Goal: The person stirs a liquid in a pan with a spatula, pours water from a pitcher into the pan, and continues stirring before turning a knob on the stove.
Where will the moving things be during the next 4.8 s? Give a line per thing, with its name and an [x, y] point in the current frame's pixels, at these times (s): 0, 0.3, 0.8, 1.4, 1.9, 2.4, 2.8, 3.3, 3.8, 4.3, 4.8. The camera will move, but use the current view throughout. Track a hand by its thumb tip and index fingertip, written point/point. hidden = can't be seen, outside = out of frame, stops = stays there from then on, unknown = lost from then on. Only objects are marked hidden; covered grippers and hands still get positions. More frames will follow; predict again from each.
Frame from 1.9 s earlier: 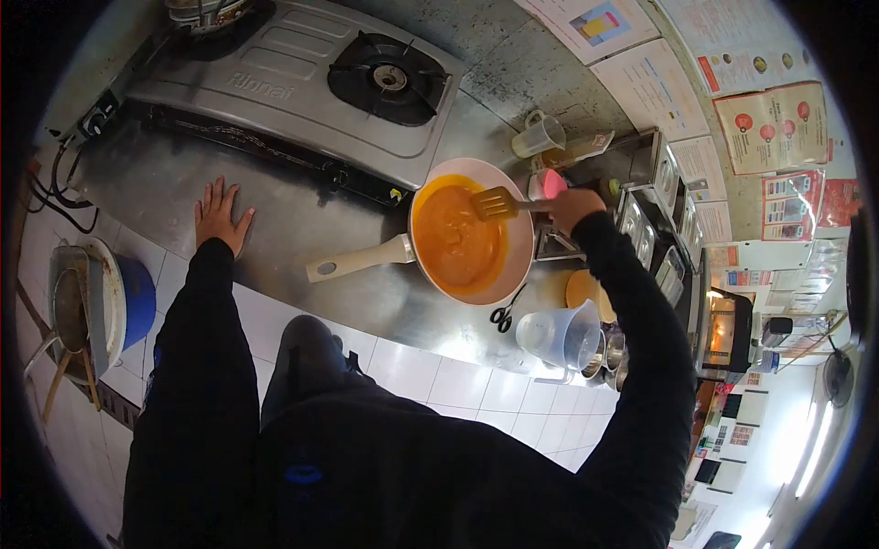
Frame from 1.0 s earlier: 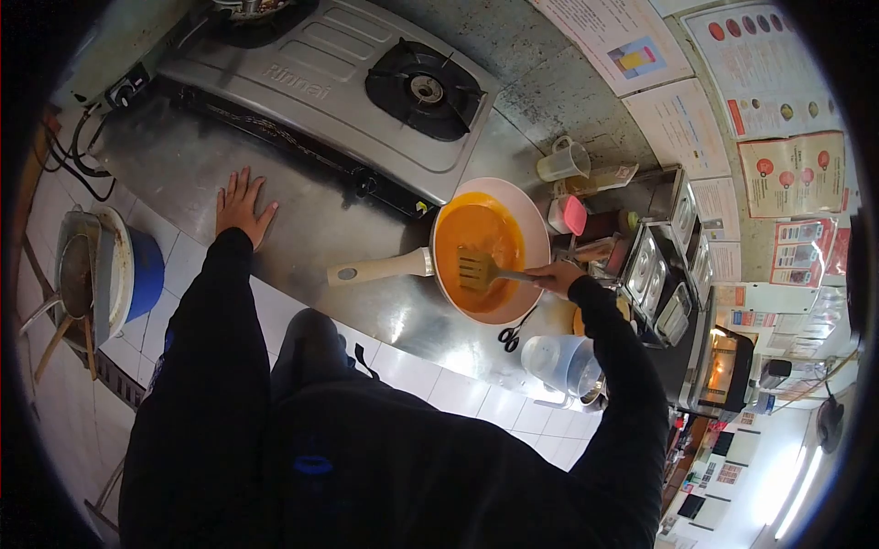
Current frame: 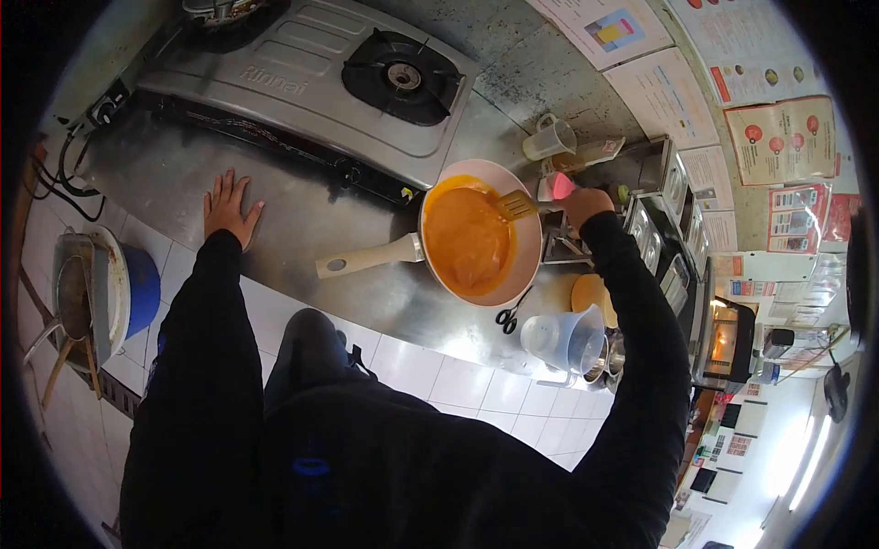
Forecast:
slotted spatula with grey handle: [540, 206] [539, 227] [496, 262] [496, 238] [524, 271] [501, 266] [484, 243] [501, 244] [536, 271] [492, 238] [511, 235]
right hand: [569, 211]/[560, 207] [574, 231]/[560, 222] [527, 274]/[517, 261] [524, 262]/[518, 247] [548, 290]/[543, 279] [519, 289]/[518, 279] [497, 271]/[498, 259] [518, 280]/[517, 261] [554, 281]/[551, 278] [503, 262]/[505, 251] [533, 262]/[531, 248]

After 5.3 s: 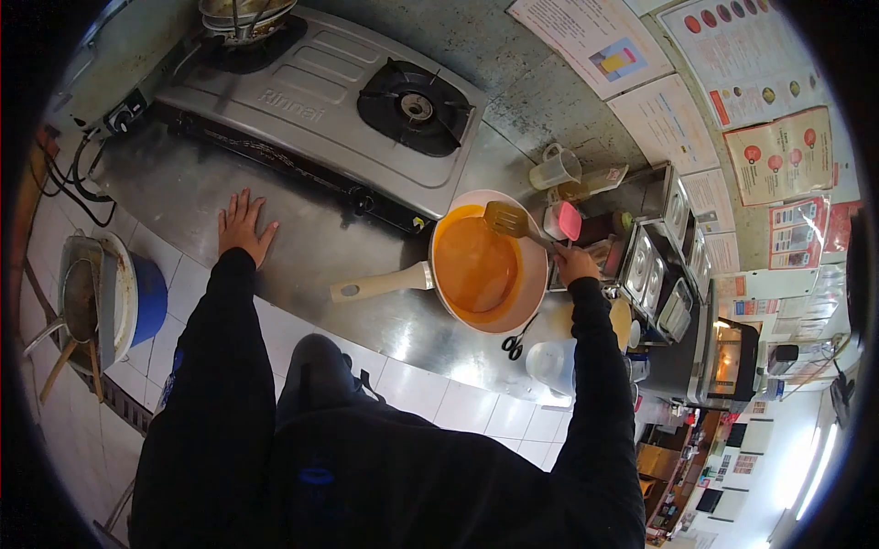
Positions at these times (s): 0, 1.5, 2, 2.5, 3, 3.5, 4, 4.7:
slotted spatula with grey handle: [537, 237] [541, 273] [521, 277] [499, 295] [504, 287] [497, 293] [536, 281] [556, 228]
right hand: [558, 256]/[556, 244] [574, 277]/[568, 274] [541, 274]/[543, 279] [509, 302]/[512, 308] [523, 307]/[529, 317] [513, 316]/[516, 322] [544, 298]/[546, 304] [571, 236]/[572, 239]

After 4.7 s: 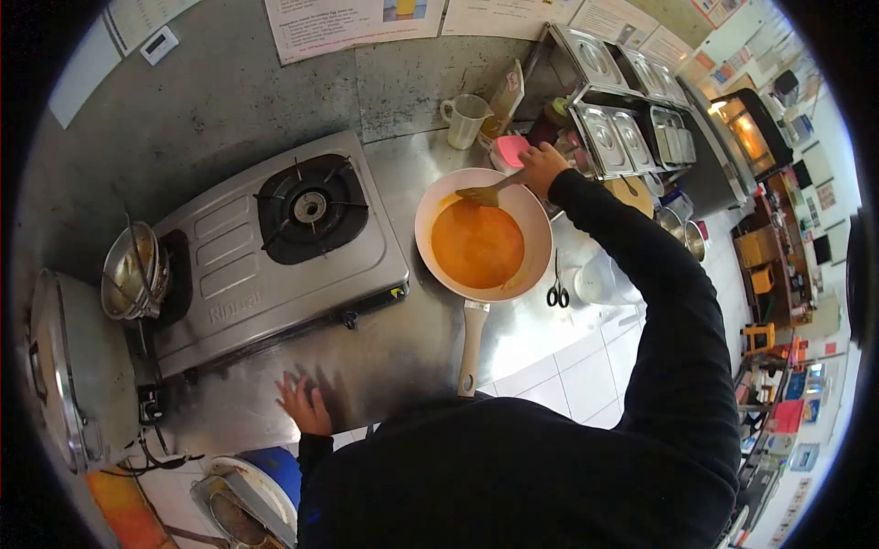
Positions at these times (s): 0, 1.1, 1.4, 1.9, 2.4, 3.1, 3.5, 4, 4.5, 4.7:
pink frying pan with beige handle: [483, 235] [486, 237] [499, 226] [411, 188] [299, 186] stops
slotted spatula with grey handle: [503, 185] [543, 250] [554, 245] [479, 208] [351, 178] [333, 200] [341, 199] [336, 204] [300, 148] [291, 131]
left hand: [316, 390]/[304, 378] [519, 348]/[513, 349] [520, 352]/[515, 353] [442, 347]/[442, 345] [317, 328]/[319, 325] [288, 321]/[303, 315] stops
right hand: [522, 181]/[524, 181] [588, 286]/[579, 270] [591, 283]/[577, 262] [529, 254]/[495, 207] [396, 206]/[380, 181] [352, 209]/[329, 199] [356, 207]/[333, 195] [358, 214]/[333, 202] [312, 119]/[306, 127] [286, 104]/[295, 95]

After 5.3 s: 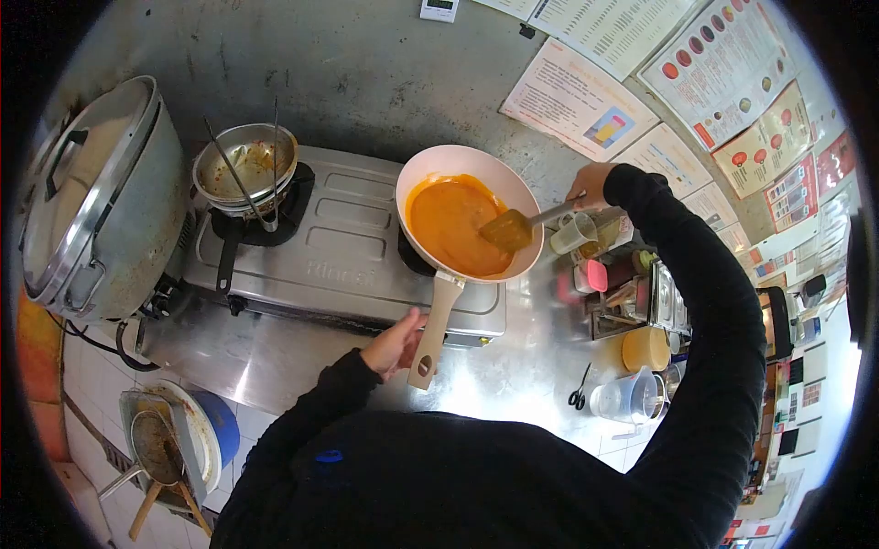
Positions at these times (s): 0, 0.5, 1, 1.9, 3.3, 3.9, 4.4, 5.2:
slotted spatula with grey handle: [541, 218] [485, 241] [502, 210] [502, 257] stops
large translucent plastic pitcher: [625, 398] [625, 398] [626, 397] [629, 394] [568, 220] [531, 181] [513, 206] [580, 173]
left hand: [416, 308]/[444, 324] [309, 327]/[344, 333] [303, 337]/[341, 339] [375, 396]/[397, 395] [281, 483]/[268, 479] [281, 438]/[276, 438] [287, 469]/[276, 459] [285, 452]/[278, 450]
right hand: [576, 206]/[572, 204] [520, 248]/[522, 258] [536, 231]/[534, 220] [653, 400]/[678, 401] [583, 191]/[605, 200] [519, 147]/[548, 141] [509, 192]/[535, 172] [550, 214]/[563, 190]

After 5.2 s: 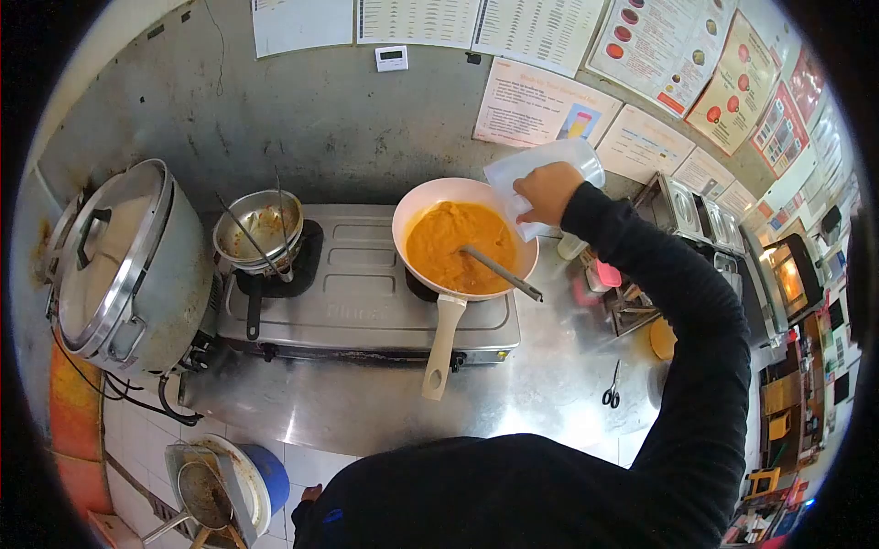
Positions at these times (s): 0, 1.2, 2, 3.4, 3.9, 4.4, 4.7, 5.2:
large translucent plastic pitcher: [545, 176] [563, 330] stops
left hand: [330, 488]/[323, 486] [333, 465]/[329, 468] [466, 366]/[447, 378] [451, 374]/[453, 393] [455, 374]/[452, 376] [457, 361]/[464, 375] [455, 357]/[464, 376] [427, 395]/[435, 414]
right hand: [523, 220]/[531, 196] [543, 291]/[560, 265] [537, 297]/[533, 288] [515, 289]/[513, 277] [519, 277]/[517, 264] [521, 276]/[518, 263] [519, 279]/[516, 266] [515, 287]/[514, 275]

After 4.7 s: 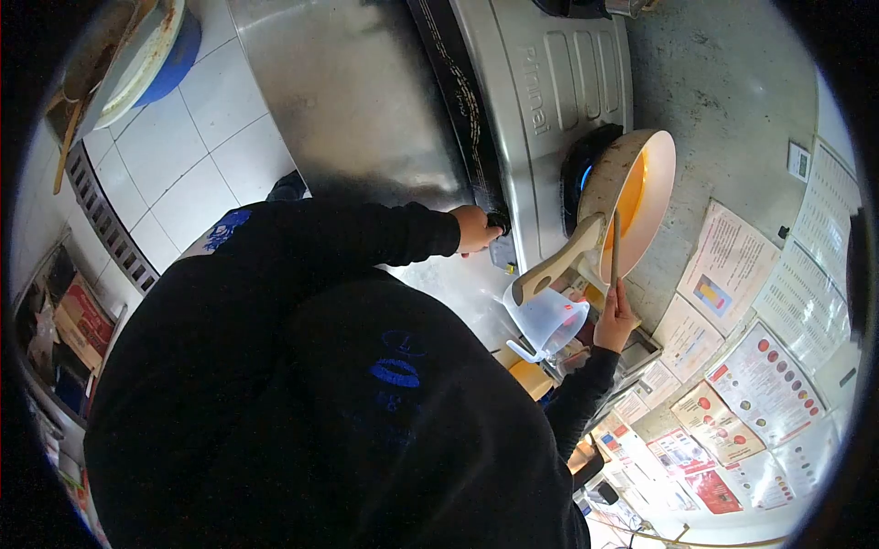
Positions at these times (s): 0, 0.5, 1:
slotted spatula with grey handle: [615, 250] [609, 259] [628, 279]
left hand: [504, 233]/[480, 248] [453, 228]/[422, 240] [419, 179]/[407, 190]
right hand: [613, 289]/[619, 277] [611, 293]/[615, 281] [619, 323]/[621, 309]

